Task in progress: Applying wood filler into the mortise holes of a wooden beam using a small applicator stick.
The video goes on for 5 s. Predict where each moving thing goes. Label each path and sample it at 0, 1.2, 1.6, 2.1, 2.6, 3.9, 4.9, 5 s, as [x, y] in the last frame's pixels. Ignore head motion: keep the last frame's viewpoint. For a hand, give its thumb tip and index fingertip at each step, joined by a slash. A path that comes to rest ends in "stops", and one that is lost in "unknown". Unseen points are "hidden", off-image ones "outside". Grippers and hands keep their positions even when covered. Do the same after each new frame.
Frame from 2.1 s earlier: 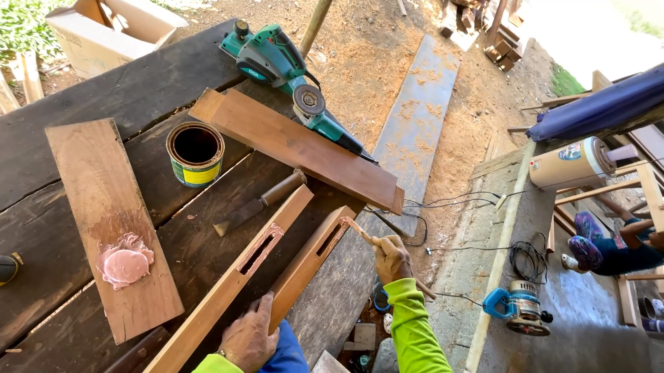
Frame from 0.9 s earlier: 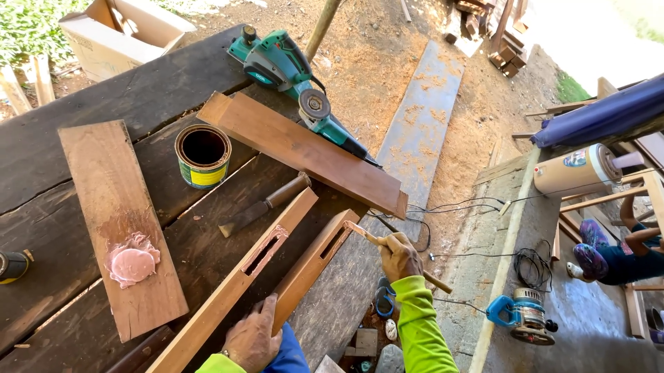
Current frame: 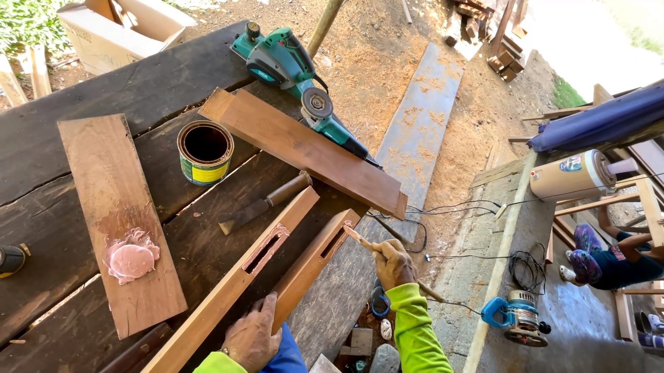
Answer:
thin wooden applicator stick: [392, 263] [271, 250] [222, 225] [202, 195] [204, 203] [183, 241] [193, 237] [192, 236]
left hand: [280, 333]/[270, 292] [263, 342]/[254, 316] [139, 344]/[102, 320] [145, 326]/[94, 293] [150, 327]/[103, 294] [144, 324]/[98, 293] [187, 360]/[183, 345] [196, 362]/[196, 348]
right hand: [375, 253]/[375, 247] [280, 247]/[271, 240] [202, 224]/[196, 224] [191, 205]/[178, 204] [193, 215]/[184, 218] [170, 251]/[169, 250] [185, 237]/[183, 239] [182, 236]/[182, 242]

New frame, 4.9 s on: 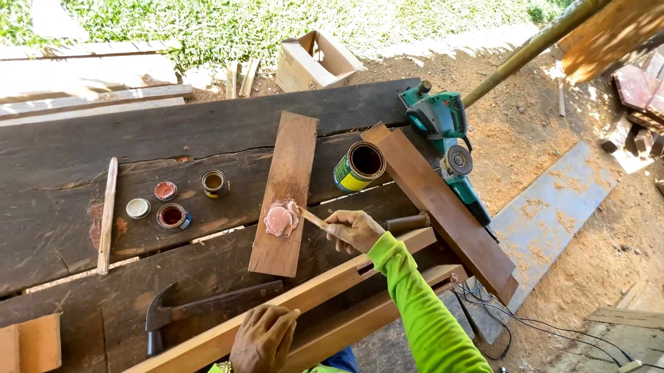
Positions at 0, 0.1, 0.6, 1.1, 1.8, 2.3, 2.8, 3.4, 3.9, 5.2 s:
thin wooden applicator stick: [332, 230] [333, 229] [335, 236] [491, 281] [500, 266] [489, 254] [482, 259] [467, 274] [503, 311] [474, 323]
left hand: [293, 322]/[294, 309] [297, 328]/[299, 317] [311, 339]/[313, 330] outside/[330, 317] outside/[331, 322] outside/[330, 324] outside/[332, 325] outside/[334, 325] outside/[334, 325] outside/[336, 321]
right hand: [328, 227]/[324, 228] [328, 226]/[323, 230] [330, 237]/[327, 234] [479, 285]/[473, 279] [476, 274]/[476, 273] [468, 269]/[468, 270] [464, 274]/[457, 272] [445, 294]/[444, 297] [480, 304]/[479, 299] [467, 316]/[467, 310]

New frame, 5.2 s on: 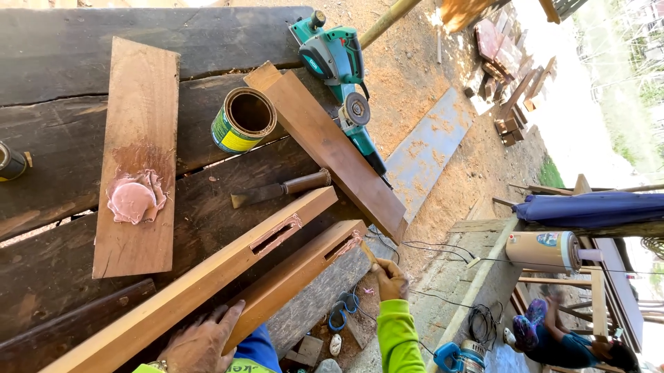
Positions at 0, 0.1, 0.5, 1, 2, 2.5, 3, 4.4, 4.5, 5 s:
thin wooden applicator stick: [379, 269] [375, 271] [351, 289] [355, 282] [383, 231] [365, 235] [345, 275] [350, 264] [348, 266] [359, 261]
left hand: [233, 361]/[239, 301] [233, 362]/[238, 301] [232, 364]/[239, 304] [227, 360]/[235, 299] outside/[217, 349] [219, 348]/outside outside outside outside outside
right hand: [373, 265]/[373, 259] [370, 267]/[370, 262] [347, 286]/[346, 281] [355, 283]/[352, 277] [378, 234]/[373, 231] [362, 234]/[357, 235] [343, 283]/[334, 292] [347, 272]/[338, 285] [345, 273]/[334, 284] [350, 273]/[339, 282]

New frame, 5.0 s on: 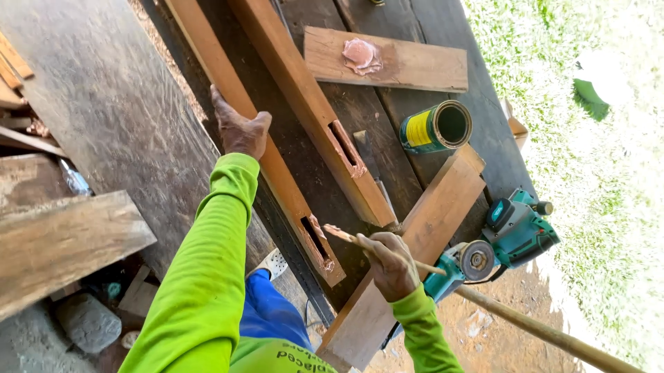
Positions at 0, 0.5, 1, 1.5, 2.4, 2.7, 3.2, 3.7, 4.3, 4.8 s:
thin wooden applicator stick: [385, 253] [393, 267] [400, 271] [397, 282] [401, 283] [399, 281] [404, 272] [396, 258] [378, 223] [368, 224]
right hand: [368, 249]/[362, 234] [375, 270]/[360, 258] [381, 273]/[370, 264] [379, 281]/[369, 270] [382, 283]/[373, 278] [379, 281]/[370, 271] [384, 269]/[376, 259] [375, 257]/[370, 251] [355, 224]/[347, 221] [351, 224]/[343, 217]

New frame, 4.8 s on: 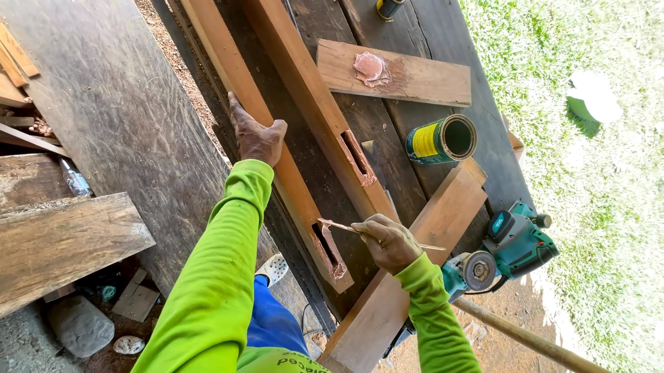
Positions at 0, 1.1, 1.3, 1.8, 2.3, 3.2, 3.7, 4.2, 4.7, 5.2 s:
thin wooden applicator stick: [381, 235] [384, 249] [390, 264] [398, 232] [362, 195] [371, 217] [383, 238] [404, 280] [402, 333] [381, 337]
left hand: [279, 122]/[229, 93] [279, 124]/[229, 96] [279, 124]/[229, 97] [278, 124]/[226, 97] [278, 122]/[221, 94] [287, 122]/[230, 94] [288, 125]/[233, 95] [287, 128]/[234, 97] [290, 129]/[239, 103] [295, 135]/[244, 107]
right hand: [364, 234]/[355, 227] [369, 248]/[362, 242] [376, 260]/[367, 253] [372, 239]/[359, 226] [331, 221]/[333, 220] [340, 246]/[349, 246] [347, 257]/[356, 257] [364, 274]/[366, 273] [373, 301]/[374, 295] [365, 296]/[365, 291]

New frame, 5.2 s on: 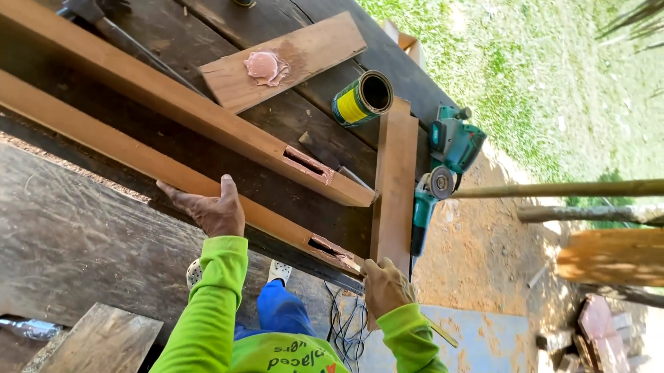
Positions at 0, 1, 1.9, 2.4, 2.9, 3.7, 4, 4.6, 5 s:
thin wooden applicator stick: [397, 299] [364, 290] [371, 277] [380, 272] [378, 275] [368, 279] [365, 279] [391, 298] [392, 293]
right hand: [368, 276]/[365, 271] [337, 260]/[339, 261] [353, 273]/[352, 261] [353, 260]/[346, 250] [348, 261]/[346, 257] [340, 254]/[338, 256] [338, 254]/[337, 257] [364, 270]/[362, 270] [363, 271]/[361, 270]

